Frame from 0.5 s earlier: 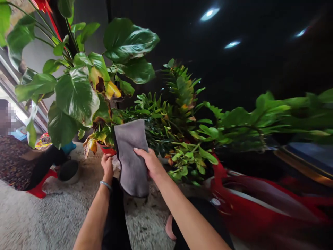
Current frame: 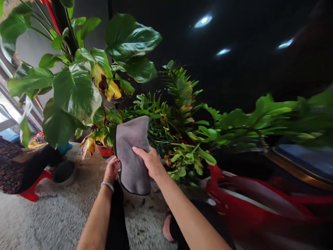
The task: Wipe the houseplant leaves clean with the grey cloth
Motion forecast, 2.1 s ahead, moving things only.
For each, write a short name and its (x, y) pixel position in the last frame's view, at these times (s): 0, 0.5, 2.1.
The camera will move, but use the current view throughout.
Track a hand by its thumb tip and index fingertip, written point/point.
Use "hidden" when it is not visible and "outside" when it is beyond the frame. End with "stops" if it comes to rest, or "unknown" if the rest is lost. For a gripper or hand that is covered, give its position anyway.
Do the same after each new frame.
grey cloth: (133, 155) (140, 157) (136, 165)
right hand: (132, 151)/(132, 151) (142, 153)/(141, 153) (139, 158)/(137, 156)

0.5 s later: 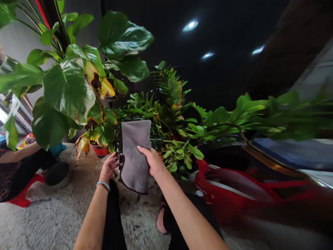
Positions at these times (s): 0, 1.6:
grey cloth: (135, 156) (131, 163)

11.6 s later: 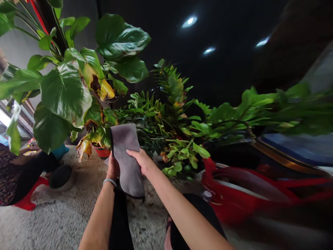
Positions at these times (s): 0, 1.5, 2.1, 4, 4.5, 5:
grey cloth: (127, 159) (124, 156) (128, 157) (140, 199) (143, 197) (144, 200)
right hand: (126, 155)/(125, 152) (124, 158)/(123, 153) (129, 155)/(128, 152) (135, 176)/(135, 176) stops

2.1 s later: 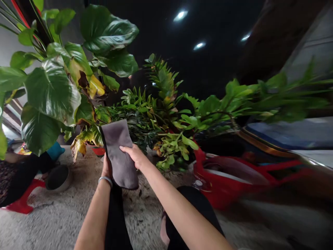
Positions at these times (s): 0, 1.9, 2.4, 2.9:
grey cloth: (120, 153) (133, 193) (136, 191) (137, 194)
right hand: (121, 151)/(120, 149) (127, 172)/(127, 172) stops

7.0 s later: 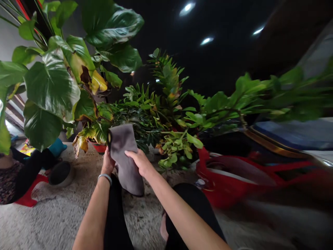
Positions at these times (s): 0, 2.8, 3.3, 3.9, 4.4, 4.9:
grey cloth: (126, 158) (141, 175) (128, 167) (144, 184) (139, 178) (124, 167)
right hand: (125, 155)/(124, 153) (142, 159)/(143, 162) (125, 159)/(126, 159) (143, 162)/(143, 164) (141, 160)/(141, 163) (121, 157)/(122, 157)

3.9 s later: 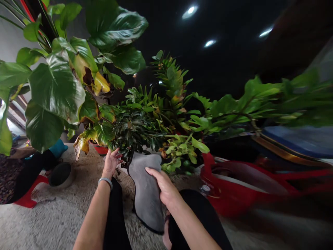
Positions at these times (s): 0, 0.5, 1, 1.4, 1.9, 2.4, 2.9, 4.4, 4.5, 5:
grey cloth: (146, 190) (142, 183) (126, 170) (143, 186) (132, 199) (115, 180) (124, 188) (126, 173) (133, 188) (143, 167)
left hand: (110, 149)/(119, 149) (111, 148)/(121, 149) (110, 152)/(118, 151) (120, 171)/(120, 162) (128, 185)/(125, 177) (112, 169)/(106, 160) (126, 178)/(121, 164) (127, 168)/(125, 156) (132, 181)/(130, 169) (145, 169)/(154, 158)
right hand: (145, 166)/(145, 167) (144, 163)/(144, 166) (123, 160)/(123, 160) (134, 183)/(134, 171) (127, 193)/(123, 182) (147, 154)/(150, 156) (150, 160)/(154, 163) (150, 162)/(151, 164) (150, 162)/(152, 164) (151, 163)/(152, 167)

